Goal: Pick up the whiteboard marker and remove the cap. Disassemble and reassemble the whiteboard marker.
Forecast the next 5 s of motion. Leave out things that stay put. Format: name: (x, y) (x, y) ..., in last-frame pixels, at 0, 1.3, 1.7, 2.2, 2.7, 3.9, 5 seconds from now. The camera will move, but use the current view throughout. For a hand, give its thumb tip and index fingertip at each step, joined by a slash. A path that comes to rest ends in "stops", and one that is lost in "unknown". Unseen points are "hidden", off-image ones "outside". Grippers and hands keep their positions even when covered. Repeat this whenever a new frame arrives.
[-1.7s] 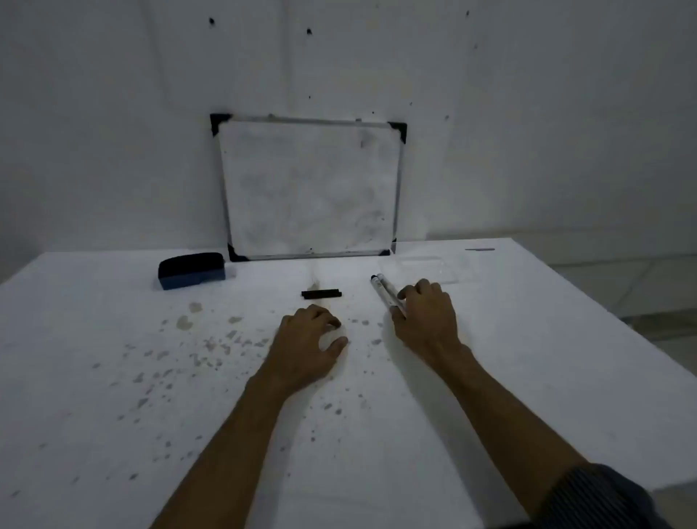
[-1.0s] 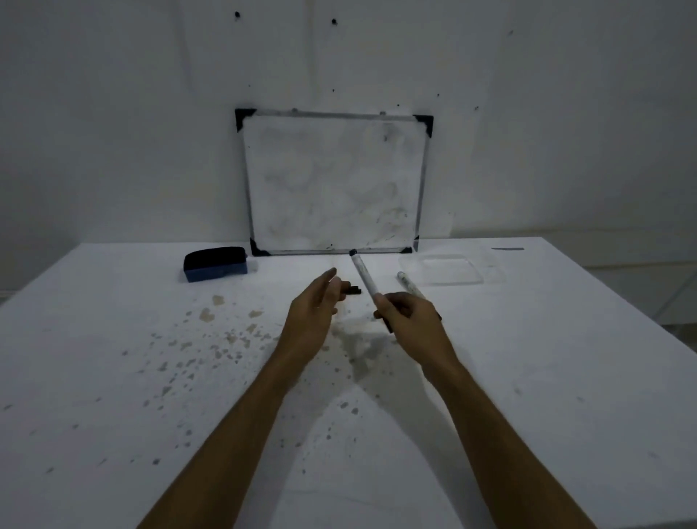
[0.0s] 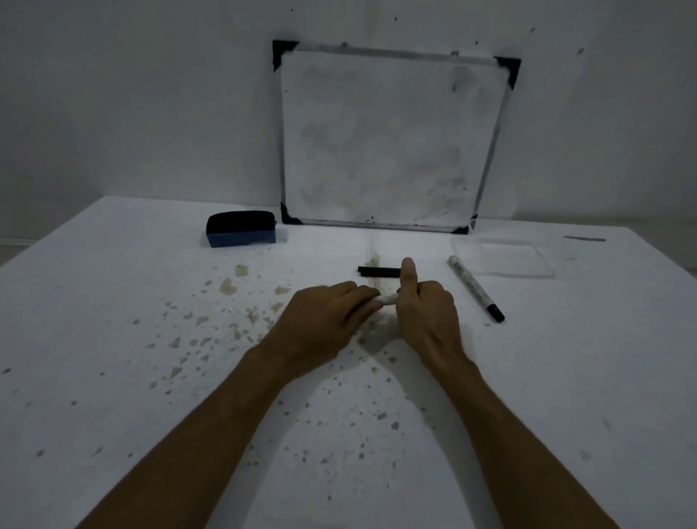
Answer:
white marker with black ends: (377, 301) (368, 318) (374, 318) (341, 276) (354, 290) (390, 289) (328, 280)
left hand: (376, 300)/(376, 292) (376, 295)/(377, 329) (384, 301)/(390, 314) (339, 273)/(355, 269) (356, 281)/(360, 278) (397, 279)/(402, 283) (335, 279)/(327, 277)
right hand: (407, 260)/(404, 312) (396, 271)/(387, 305) (404, 272)/(396, 320) (382, 294)/(395, 298) (383, 283)/(379, 269) (442, 258)/(401, 253) (422, 277)/(415, 269)

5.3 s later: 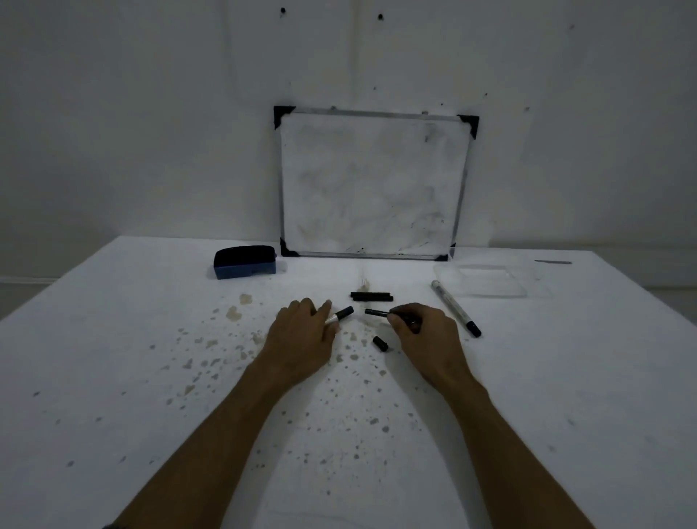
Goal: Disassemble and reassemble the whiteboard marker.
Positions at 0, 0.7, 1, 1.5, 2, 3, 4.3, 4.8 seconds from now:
white marker with black ends: (327, 322) (338, 322) (338, 322) (338, 322) (338, 322) (317, 305) (330, 301) (333, 305)
black ink cartridge: (382, 314) (509, 269) (481, 262) (473, 276) stops
black ink cartridge: (370, 294) (370, 294) (370, 294) (370, 294) (370, 294) (370, 295) (373, 279) (357, 289)
left hand: (334, 320)/(326, 297) (447, 330)/(440, 317) (456, 333)/(443, 314) (460, 335)/(443, 315) (357, 313)/(345, 297) (328, 299)/(318, 303) (343, 298)/(343, 279) (343, 299)/(345, 286)
right hand: (394, 313)/(393, 310) (521, 272)/(517, 266) (493, 263)/(486, 259) (486, 255)/(470, 254) (399, 324)/(392, 314) (389, 300)/(385, 296) (391, 275)/(389, 270) (363, 288)/(359, 282)

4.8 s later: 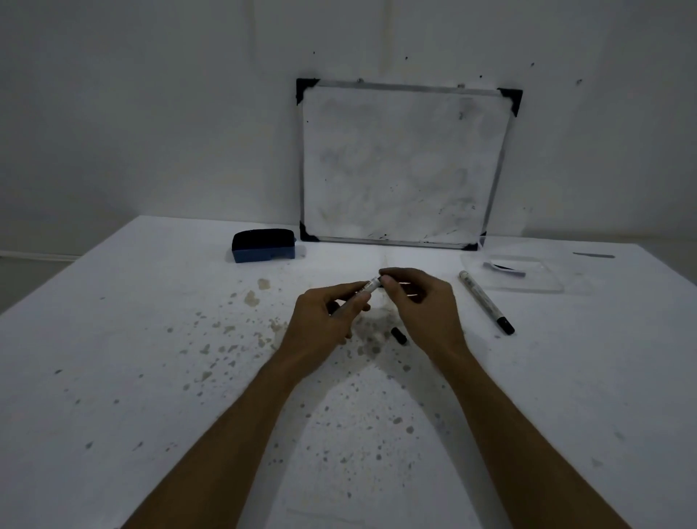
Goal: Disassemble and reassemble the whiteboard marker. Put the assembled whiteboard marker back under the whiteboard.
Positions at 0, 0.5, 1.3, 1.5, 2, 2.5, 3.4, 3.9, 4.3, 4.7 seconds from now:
white marker with black ends: (357, 296) (360, 300) (368, 307) (367, 309) (363, 303) (364, 301) (378, 261) (364, 247) (372, 249) (372, 249)
black marker end plug: (399, 336) (396, 331) (401, 289) (396, 293) (387, 287) (383, 287) (349, 246) (338, 244) stops
left hand: (367, 289)/(370, 275) (366, 292)/(368, 284) (380, 300)/(381, 288) (380, 304)/(380, 290) (369, 292)/(379, 287) (365, 290)/(375, 302) (347, 275)/(333, 254) (350, 282)/(332, 259) (356, 287)/(346, 266) (406, 318)/(381, 305)
right hand: (388, 278)/(384, 271) (383, 334)/(389, 328) (407, 280)/(394, 275) (402, 283)/(389, 281) (395, 286)/(388, 273) (388, 286)/(382, 273) (384, 262)/(389, 259) (370, 247)/(375, 241) (404, 268)/(398, 268) (487, 312)/(508, 311)

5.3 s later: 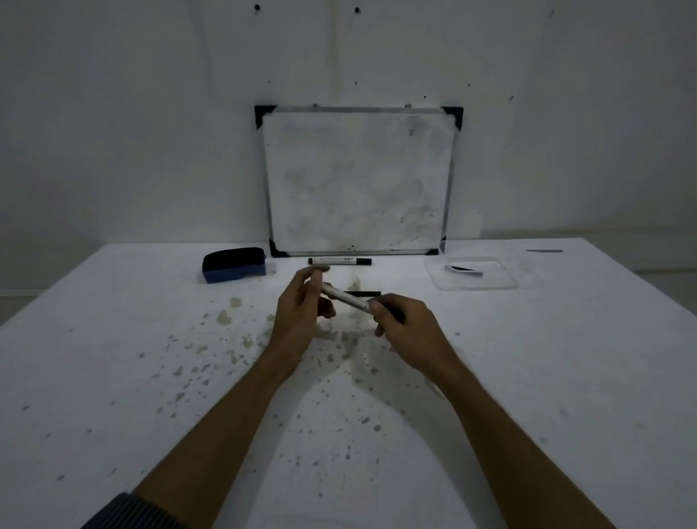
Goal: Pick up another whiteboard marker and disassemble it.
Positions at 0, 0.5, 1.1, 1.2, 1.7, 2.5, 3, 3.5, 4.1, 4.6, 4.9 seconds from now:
white marker with black cap and white tail: (358, 303) (399, 296) (395, 296) (398, 290) (404, 298) (397, 303) (400, 294) (419, 299) (420, 293) (361, 299) (377, 294)
white marker end plug: (326, 287) (361, 309) hidden hidden hidden hidden hidden (339, 298) (335, 313) stops
left hand: (316, 274)/(330, 274) (372, 302)/(376, 297) (356, 288)/(361, 328) (349, 289)/(356, 325) (370, 301)/(371, 317) (370, 296)/(369, 301) (347, 291)/(363, 318) (332, 287)/(338, 313) (336, 299)/(325, 293) (326, 295)/(375, 295) (331, 290)/(371, 296)
right hand: (374, 301)/(367, 305) (394, 280)/(384, 305) (376, 284)/(369, 305) (377, 282)/(373, 302) (383, 284)/(368, 305) (381, 290)/(369, 310) (372, 287)/(363, 295) (401, 287)/(397, 304) (404, 282)/(401, 299) (330, 322)/(333, 315) (350, 299)/(350, 300)

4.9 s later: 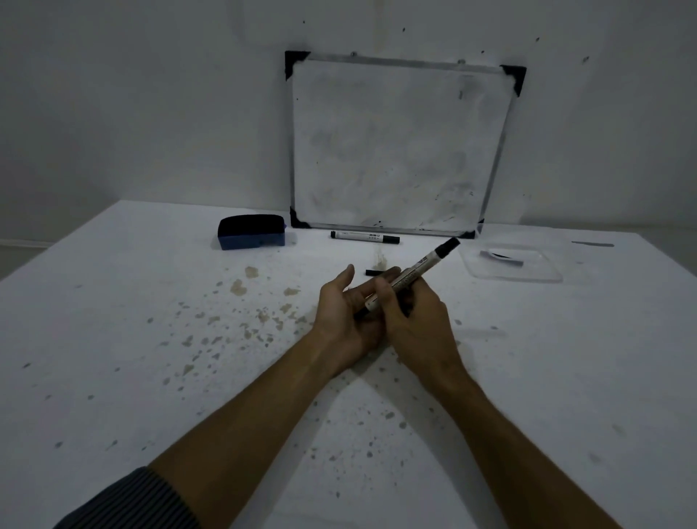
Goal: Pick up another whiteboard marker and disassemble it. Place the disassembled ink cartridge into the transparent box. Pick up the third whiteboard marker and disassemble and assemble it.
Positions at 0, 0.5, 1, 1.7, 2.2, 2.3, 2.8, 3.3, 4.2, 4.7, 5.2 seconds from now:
white marker with black cap and white tail: (411, 276) (456, 275) (457, 271) (477, 321) hidden hidden hidden (469, 325) (368, 288) (343, 280) (356, 281)
black ink cartridge: (360, 313) (384, 303) (416, 297) (467, 287) (551, 267) (542, 252) (505, 253) stops
black ink cartridge: (378, 273) (378, 273) (378, 273) (378, 273) (378, 273) (378, 273) (378, 273) (378, 273) (386, 273) (390, 274) (441, 261)
left hand: (357, 268)/(401, 278) (394, 285)/(411, 293) (402, 296)/(409, 289) (446, 276)/(453, 278) (508, 314)/(483, 293) (509, 318)/(482, 293) (501, 314)/(481, 292) (469, 271)/(476, 274) (371, 294)/(370, 265) (349, 280)/(351, 271) (354, 281)/(360, 271)
right hand: (380, 279)/(379, 281) (428, 266)/(421, 287) (456, 276)/(458, 291) (502, 284)/(490, 292) (582, 281)/(576, 275) (572, 258)/(566, 255) (536, 254)/(538, 250) (510, 307)/(499, 292) (394, 253)/(387, 282) (394, 278)/(401, 270) (451, 259)/(445, 258)

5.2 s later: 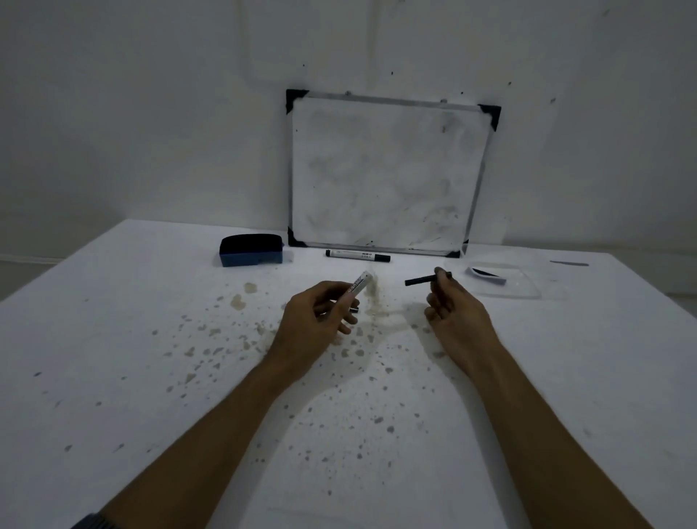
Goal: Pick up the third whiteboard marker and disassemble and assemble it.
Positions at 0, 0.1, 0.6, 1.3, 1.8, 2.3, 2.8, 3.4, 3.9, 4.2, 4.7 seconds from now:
white marker with black cap and white tail: (348, 296) (354, 302) (364, 317) (351, 302) (312, 282) (354, 314) (362, 316) (350, 310) (345, 307) (334, 286) (372, 272)
white marker end plug: hidden hidden hidden hidden (347, 309) (390, 294) (388, 293) (374, 288) (368, 277) (314, 258) (343, 263)
black ink cartridge: (427, 278) (424, 279) (399, 291) (372, 280) hidden hidden hidden hidden hidden hidden hidden
left hand: (347, 296)/(352, 286) (351, 302)/(358, 295) (364, 317)/(370, 302) (353, 301)/(359, 289) (308, 278)/(318, 280) (362, 305)/(371, 302) (366, 311)/(374, 298) (350, 299)/(364, 305) (351, 288)/(366, 297) (324, 272)/(338, 274) (333, 294)/(314, 271)
right hand: (436, 276)/(430, 275) (432, 276)/(424, 277) (409, 282)/(410, 280) (382, 284)/(375, 274) (340, 311)/(339, 294) (395, 288)/(385, 289) (392, 289)/(384, 294) (386, 290)/(380, 284) (386, 278)/(386, 263) (347, 293)/(357, 282) (376, 275)/(379, 269)

